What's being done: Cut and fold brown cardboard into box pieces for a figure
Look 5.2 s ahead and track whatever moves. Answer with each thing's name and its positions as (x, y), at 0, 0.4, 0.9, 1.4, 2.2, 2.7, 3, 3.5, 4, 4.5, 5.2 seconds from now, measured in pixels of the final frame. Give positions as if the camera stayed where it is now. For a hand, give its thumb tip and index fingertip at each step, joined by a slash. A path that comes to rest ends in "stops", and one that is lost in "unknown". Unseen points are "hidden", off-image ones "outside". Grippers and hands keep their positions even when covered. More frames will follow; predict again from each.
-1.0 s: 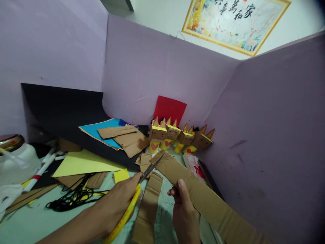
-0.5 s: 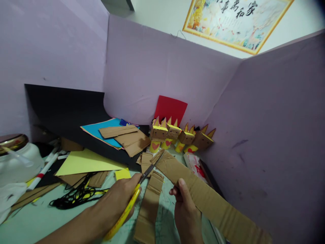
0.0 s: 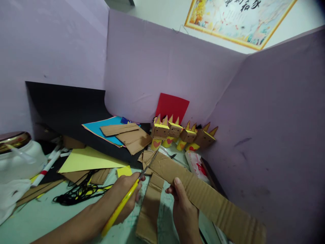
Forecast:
red and yellow handled scissors: (138, 180) (120, 160) (108, 159) (102, 163) stops
long ribbed cardboard strip: (204, 197) (200, 191) (177, 182) (200, 184) (140, 168) (136, 164) (128, 150) (150, 186) (153, 188) (157, 182) (166, 175)
shorter creased cardboard strip: (151, 205) (151, 205) (151, 205) (151, 205) (151, 205) (154, 206) (153, 207) (142, 241) outside (150, 236) hidden
left hand: (143, 182)/(143, 187) (127, 162)/(124, 163) (123, 161)/(119, 156) (116, 229)/(114, 224) (137, 173)/(133, 172) (132, 171)/(130, 168) (125, 160)/(123, 156) (149, 192)/(143, 193) (150, 190)/(142, 196) (149, 191)/(140, 192) (153, 185)/(154, 200)
right hand: (174, 181)/(173, 189) (176, 177)/(173, 183) (160, 184)/(161, 188) (179, 175)/(178, 183) (169, 177)/(167, 183) (156, 186)/(161, 186) (156, 183)/(158, 183) (160, 177)/(158, 183) (163, 174)/(156, 180) (161, 177)/(159, 178) (171, 174)/(170, 175)

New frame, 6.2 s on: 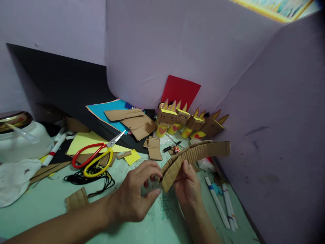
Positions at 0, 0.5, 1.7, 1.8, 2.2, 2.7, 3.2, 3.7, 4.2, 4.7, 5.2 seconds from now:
long ribbed cardboard strip: (190, 155) (190, 153) (175, 155) (173, 154) (174, 155) (183, 172) (178, 172) (174, 169) (157, 191) (139, 189) (151, 188)
shorter creased cardboard strip: (175, 157) (168, 159) (168, 143) (167, 142) (167, 140) hidden hidden hidden hidden hidden hidden
left hand: (157, 190)/(161, 179) (156, 175)/(153, 183) (164, 196)/(159, 188) (164, 197)/(160, 187) (169, 197)/(163, 189) (162, 207)/(161, 206) (159, 210)/(160, 209) (160, 206)/(162, 204) (163, 172)/(158, 171) (141, 180)/(137, 187) (159, 168)/(158, 165)
right hand: (183, 159)/(183, 159) (184, 159)/(182, 160) (176, 160)/(172, 163) (175, 161)/(171, 164) (175, 161)/(170, 160) (189, 158)/(176, 156) (182, 154)/(174, 156) (174, 163)/(174, 159) (153, 183)/(151, 172) (173, 167)/(157, 173) (183, 160)/(166, 165)

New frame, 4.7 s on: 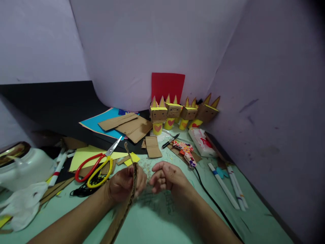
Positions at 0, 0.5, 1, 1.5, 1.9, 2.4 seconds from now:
long ribbed cardboard strip: (133, 190) (149, 186) (156, 186) (154, 185) (155, 177) (156, 175)
left hand: (132, 181)/(133, 188) (152, 166)/(154, 162) (151, 163)/(149, 168) (149, 163)/(147, 165) (157, 176)/(147, 183) (155, 171)/(146, 182)
right hand: (164, 162)/(153, 171) (173, 153)/(161, 161) (152, 179)/(151, 183) (151, 180)/(149, 184) (152, 175)/(153, 176) (156, 173)/(158, 177)

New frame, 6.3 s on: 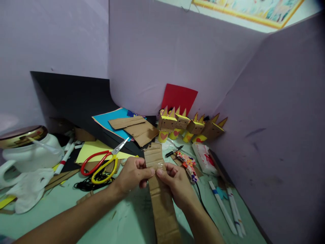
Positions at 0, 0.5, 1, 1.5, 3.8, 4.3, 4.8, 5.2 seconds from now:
red and yellow handled scissors: (112, 154) (113, 154) (115, 139) (134, 159) (147, 177) (146, 176) (127, 148) (110, 151)
long ribbed cardboard strip: (160, 191) (169, 194) (178, 193) (177, 183) (180, 172) (178, 174) (177, 169) (170, 170)
left hand: (159, 171)/(153, 175) (110, 160)/(110, 157) (116, 146)/(110, 140) (139, 163)/(132, 157) (147, 180)/(155, 181) (146, 181)/(155, 175) (120, 151)/(124, 148) (121, 149)/(120, 147)
right hand: (157, 170)/(153, 169) (164, 167)/(162, 163) (176, 164)/(176, 162) (180, 159)/(180, 157) (180, 167)/(180, 173) (177, 167)/(183, 176) (174, 156)/(172, 156) (171, 182)/(170, 183)

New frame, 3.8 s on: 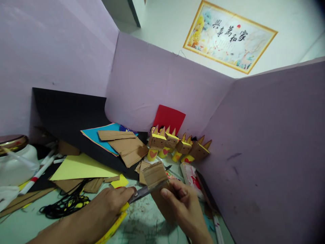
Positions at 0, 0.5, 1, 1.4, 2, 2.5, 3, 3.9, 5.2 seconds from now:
red and yellow handled scissors: (129, 200) (129, 199) (113, 166) (94, 167) (92, 167) stops
long ribbed cardboard strip: (162, 195) (161, 198) (160, 192) (152, 192) (140, 230) (128, 194) (129, 202) (133, 200) (143, 240)
shorter creased cardboard strip: hidden hidden hidden hidden outside outside (147, 210) (157, 175) (157, 175)
left hand: (128, 203)/(137, 205) (127, 205)/(138, 199) (105, 168)/(110, 166) (106, 166)/(106, 163) (139, 213)/(134, 218) (130, 182)/(122, 188) (131, 184)/(123, 193) (134, 188)/(123, 197) outside/(141, 241)
right hand: (162, 190)/(163, 197) (159, 189)/(165, 200) (158, 177)/(156, 177) (152, 206)/(150, 208) outside (158, 214)/(159, 208) (156, 190)/(158, 195) (165, 185)/(164, 180) outside

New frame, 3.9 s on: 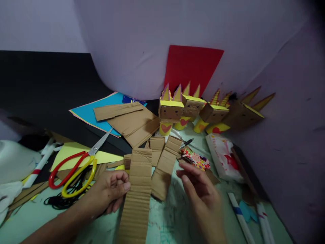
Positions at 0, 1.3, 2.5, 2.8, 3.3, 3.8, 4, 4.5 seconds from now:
long ribbed cardboard strip: (137, 197) outside (155, 236) (156, 236) (158, 219) (158, 214) (159, 212) (155, 226)
left hand: (137, 183)/(126, 190) outside outside outside outside (141, 241)/outside (141, 243)/(139, 242) (145, 198)/(149, 182)
right hand: (182, 177)/(180, 167) outside outside outside outside outside outside outside

